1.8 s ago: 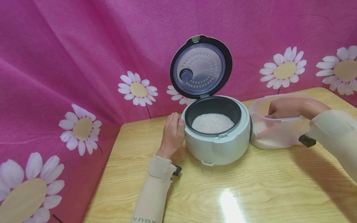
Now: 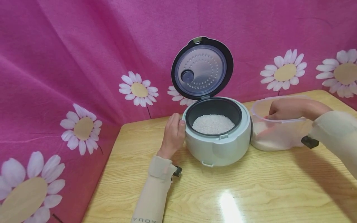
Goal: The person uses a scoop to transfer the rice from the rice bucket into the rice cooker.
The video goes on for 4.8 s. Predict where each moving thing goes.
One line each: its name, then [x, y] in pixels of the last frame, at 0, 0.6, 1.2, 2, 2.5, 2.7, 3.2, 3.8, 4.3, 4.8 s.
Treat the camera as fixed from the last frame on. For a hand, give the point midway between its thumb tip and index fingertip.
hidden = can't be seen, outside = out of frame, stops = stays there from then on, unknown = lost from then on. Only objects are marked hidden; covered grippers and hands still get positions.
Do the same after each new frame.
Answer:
red plastic rice scoop: [263, 127] [265, 119] [268, 113] [271, 107] [275, 100] [275, 98] [259, 97] [244, 101] [245, 99] [239, 97]
right hand: [266, 122] [270, 118] [273, 114] [283, 107] [285, 103] [284, 101] [270, 98] [257, 98] [254, 94] [248, 93]

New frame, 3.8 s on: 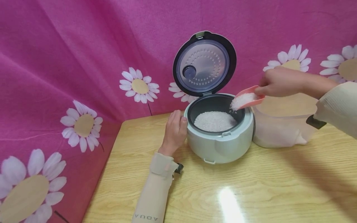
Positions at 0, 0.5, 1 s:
right hand: [260, 95] [257, 91] [251, 90]

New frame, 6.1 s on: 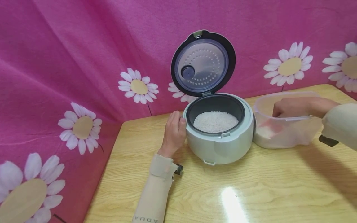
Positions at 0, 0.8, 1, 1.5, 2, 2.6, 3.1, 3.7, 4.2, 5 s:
red plastic rice scoop: [270, 129] [269, 126] [269, 127] [269, 125] [269, 126] [269, 124] [269, 121] [271, 114] [273, 111] [277, 109]
right hand: [274, 123] [274, 122] [274, 121] [273, 120] [273, 120] [275, 120] [273, 118] [276, 113] [281, 110] [288, 107]

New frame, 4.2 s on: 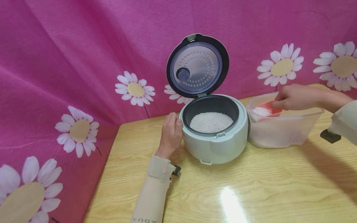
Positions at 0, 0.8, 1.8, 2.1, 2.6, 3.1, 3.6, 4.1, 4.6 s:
red plastic rice scoop: [267, 110] [270, 109] [278, 101] [276, 98] [254, 97] [237, 92] [231, 94] [228, 91] [230, 89]
right hand: [274, 109] [281, 106] [290, 100] [289, 98] [268, 96] [249, 92] [243, 92] [239, 89] [241, 86]

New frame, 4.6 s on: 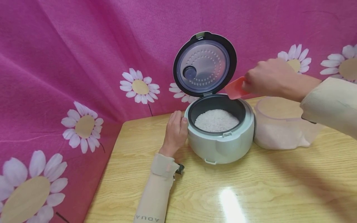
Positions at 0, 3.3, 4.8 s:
red plastic rice scoop: [237, 89] hidden [269, 130]

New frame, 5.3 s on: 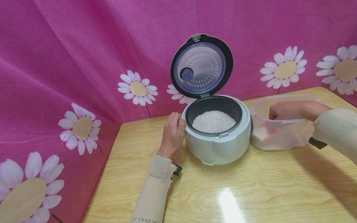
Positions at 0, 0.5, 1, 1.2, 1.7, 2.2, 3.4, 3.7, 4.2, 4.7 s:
red plastic rice scoop: [265, 131] [265, 130] [265, 130] [265, 129] [265, 126] [267, 119] [274, 110] [276, 107] [282, 101] [278, 98]
right hand: [272, 126] [270, 126] [272, 126] [271, 126] [269, 123] [273, 116] [284, 106] [285, 105] [292, 101] [288, 99]

